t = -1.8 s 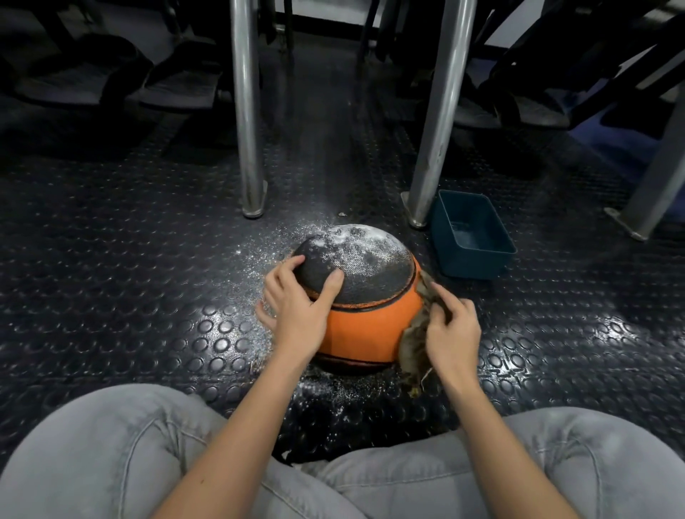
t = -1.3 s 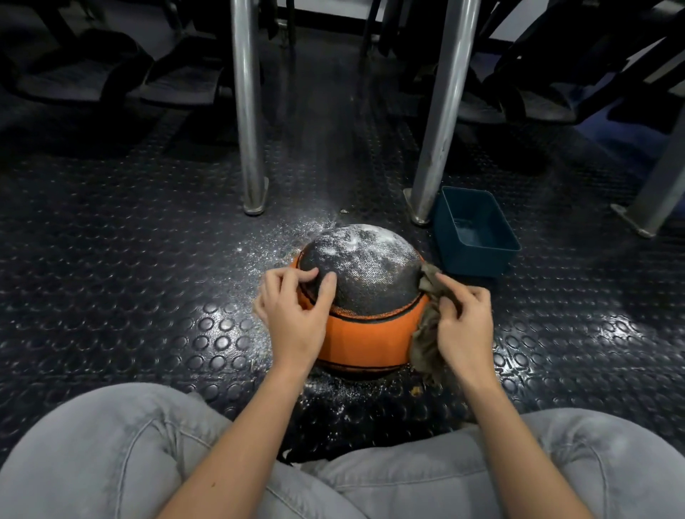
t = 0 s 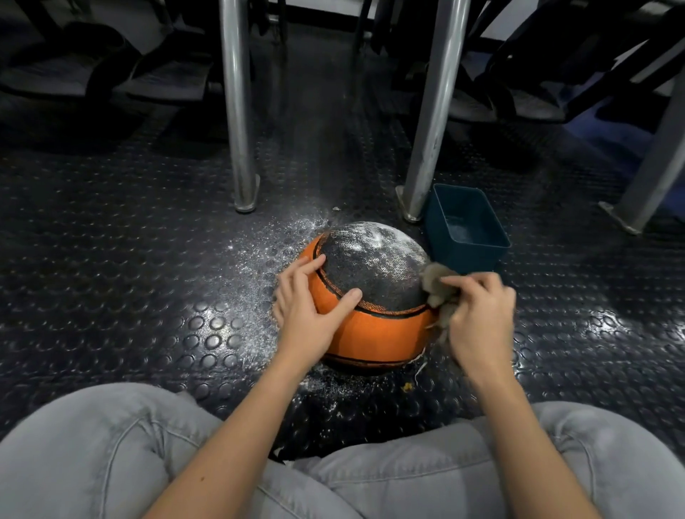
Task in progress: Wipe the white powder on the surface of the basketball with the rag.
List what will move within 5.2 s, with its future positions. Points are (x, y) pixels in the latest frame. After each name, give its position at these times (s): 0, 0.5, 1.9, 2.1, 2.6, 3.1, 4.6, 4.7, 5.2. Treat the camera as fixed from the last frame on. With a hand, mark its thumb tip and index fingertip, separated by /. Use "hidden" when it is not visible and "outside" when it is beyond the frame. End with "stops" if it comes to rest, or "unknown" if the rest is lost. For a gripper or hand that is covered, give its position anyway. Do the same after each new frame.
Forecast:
gray-green rag: (440, 296) (446, 309) (393, 284) (434, 290) (386, 286) (421, 288) (423, 294) (380, 294) (383, 287)
left hand: (362, 294)/(327, 255) (354, 291)/(319, 254) (356, 291)/(321, 255) (362, 292)/(328, 257) (357, 295)/(325, 261) (362, 293)/(327, 259) (364, 298)/(335, 266) (359, 303)/(334, 268) (371, 303)/(326, 253)
right hand: (467, 298)/(444, 277) (472, 297)/(453, 273) (420, 296)/(393, 279) (460, 292)/(440, 268) (408, 305)/(383, 287) (444, 289)/(420, 268) (443, 280)/(432, 261) (382, 305)/(367, 286) (395, 294)/(369, 276)

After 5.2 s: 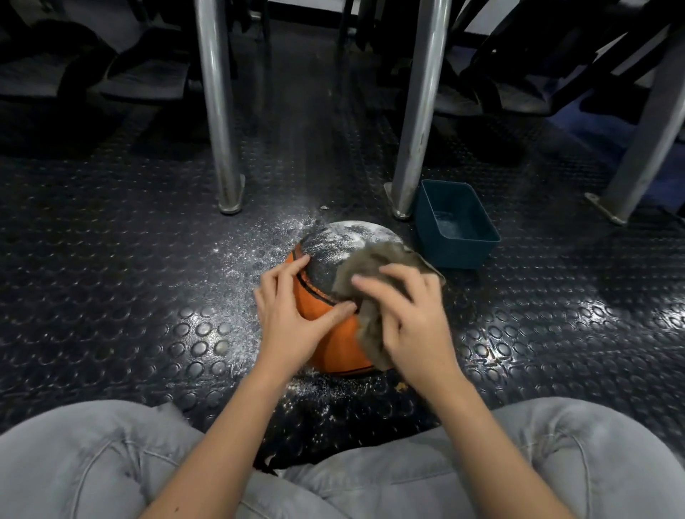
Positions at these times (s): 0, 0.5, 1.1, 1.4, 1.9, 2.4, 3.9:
gray-green rag: (371, 286) (408, 285) (415, 263) (416, 281) (416, 277) (386, 283) (401, 288)
left hand: (359, 304)/(312, 253) (366, 311)/(316, 257) (363, 316)/(318, 258) (370, 317)/(321, 258) (366, 313)/(319, 258) (364, 313)/(316, 259) (373, 329)/(341, 270)
right hand: (384, 293)/(357, 275) (430, 257)/(413, 239) (423, 269)/(415, 241) (439, 264)/(427, 239) (433, 280)/(422, 253) (401, 293)/(383, 266) (421, 258)/(401, 240)

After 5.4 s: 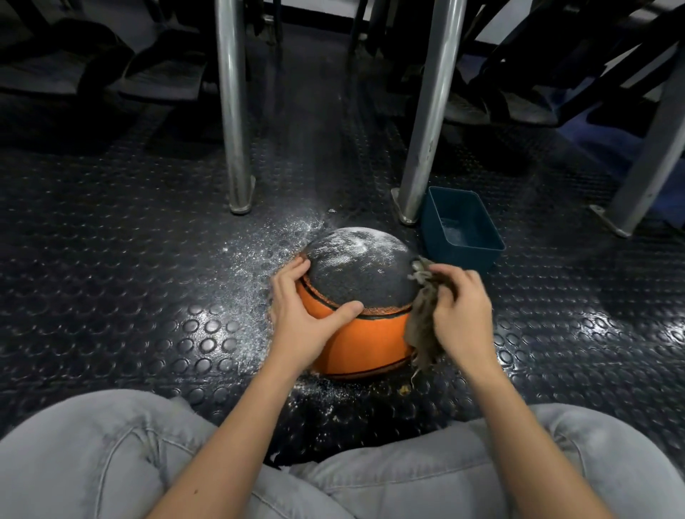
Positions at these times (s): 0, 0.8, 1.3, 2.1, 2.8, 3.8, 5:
orange and black ball: (356, 303) (360, 306) (355, 303) (358, 302) (357, 301) (360, 299) (336, 306)
gray-green rag: (423, 314) (422, 308) (391, 326) (417, 332) (386, 340) (422, 315) (386, 325)
left hand: (362, 305)/(310, 258) (373, 308)/(322, 262) (334, 281)/(315, 251) (377, 304)/(333, 258) (368, 304)/(325, 257) (359, 267)/(336, 209) (357, 329)/(365, 238)
right hand: (441, 285)/(424, 265) (441, 280)/(420, 262) (418, 300)/(404, 277) (430, 289)/(422, 280) (393, 302)/(386, 293) (433, 271)/(428, 258) (380, 285)/(366, 278)

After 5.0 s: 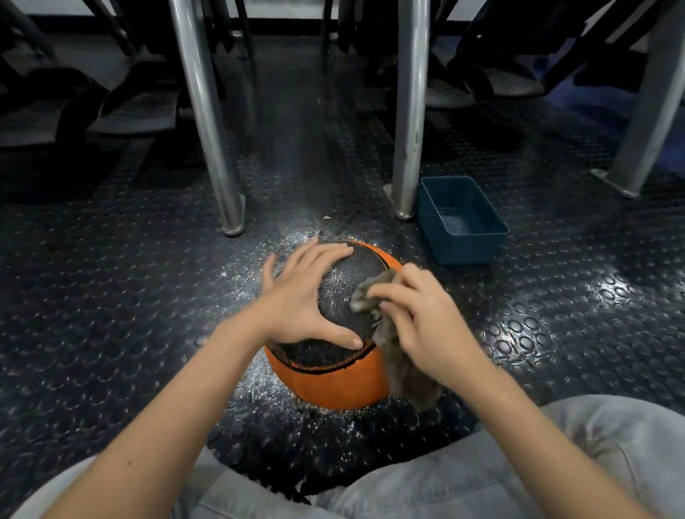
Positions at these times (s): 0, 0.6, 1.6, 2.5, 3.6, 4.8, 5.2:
gray-green rag: (394, 337) (387, 348) (398, 312) (382, 285) (383, 311) (408, 277) (435, 315)
left hand: (363, 349)/(359, 247) (360, 364)/(362, 254) (363, 363)/(360, 253) (363, 349)/(353, 245) (382, 354)/(359, 248) (370, 354)/(350, 246) (369, 345)/(350, 244)
right hand: (381, 295)/(366, 290) (375, 310)/(362, 307) (388, 268)/(375, 265) (375, 261)/(352, 248) (407, 315)/(374, 305) (422, 261)/(398, 237) (436, 285)/(417, 265)

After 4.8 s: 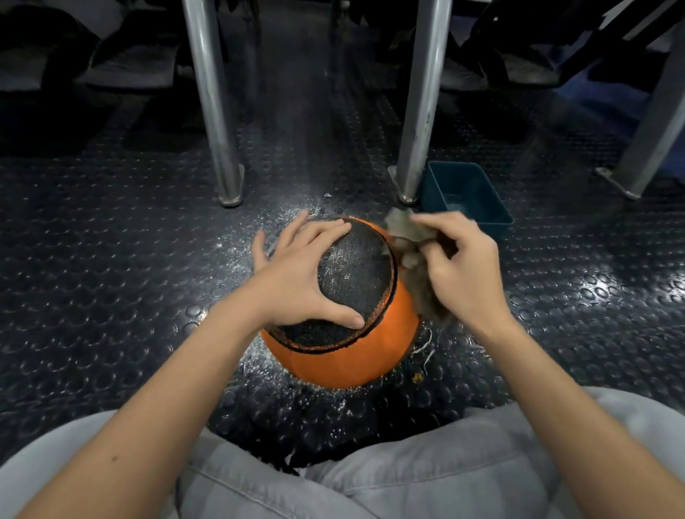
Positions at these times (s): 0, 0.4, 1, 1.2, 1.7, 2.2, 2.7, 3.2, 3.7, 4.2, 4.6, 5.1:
gray-green rag: (415, 259) (437, 300) (381, 307) (386, 292) (386, 307) (384, 249) (386, 234) (448, 259) (387, 270) (430, 240) (385, 249) (397, 249)
left hand: (373, 333)/(357, 222) (371, 324)/(358, 220) (383, 327)/(361, 221) (377, 328)/(361, 221) (381, 333)/(367, 226) (376, 336)/(363, 222) (377, 325)/(361, 219) (380, 333)/(365, 222) (377, 328)/(362, 223) (377, 324)/(361, 221) (378, 325)/(363, 220) (381, 313)/(361, 220)
right hand: (431, 244)/(408, 217) (440, 270)/(422, 248) (413, 319)/(379, 290) (420, 303)/(386, 277) (420, 311)/(386, 287) (416, 253)/(378, 235) (416, 235)/(372, 219) (472, 261)/(443, 224) (382, 273)/(382, 225) (427, 227)/(445, 207) (373, 241)/(374, 231) (385, 229)/(384, 229)

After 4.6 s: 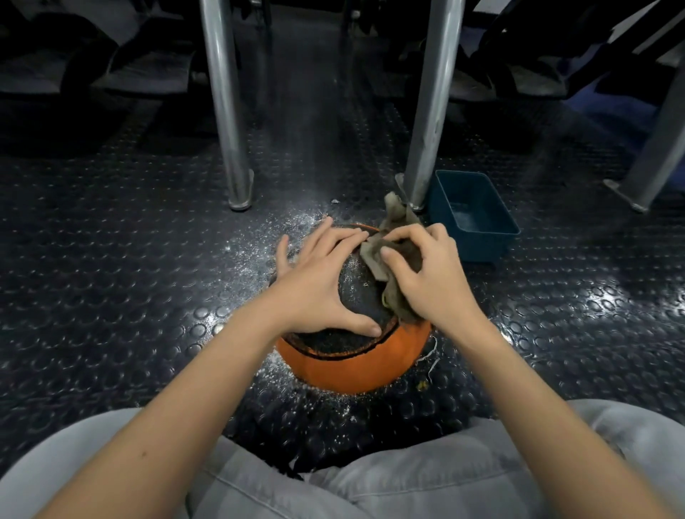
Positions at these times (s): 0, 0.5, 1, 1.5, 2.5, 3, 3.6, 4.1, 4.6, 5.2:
orange and black ball: (352, 309) (353, 307) (354, 309) (353, 309) (372, 315) (377, 311) (389, 320) stops
gray-green rag: (394, 257) (405, 257) (415, 244) (416, 286) (466, 308) (465, 297) (474, 297) (475, 267) (428, 254) (508, 271)
left hand: (386, 331)/(373, 228) (389, 320)/(371, 228) (388, 335)/(378, 232) (388, 334)/(379, 232) (376, 308)/(289, 246) (375, 279)/(312, 252) (397, 313)/(326, 254) (391, 318)/(320, 256) (386, 324)/(323, 257) (385, 323)/(322, 258)
right hand: (382, 248)/(383, 239) (393, 237)/(393, 237) (396, 227)/(392, 226) (400, 278)/(397, 276) (451, 293)/(450, 291) (460, 271)/(488, 242) (494, 283)/(485, 254) (502, 266)/(491, 235) (461, 265)/(432, 238) (533, 255)/(504, 237)

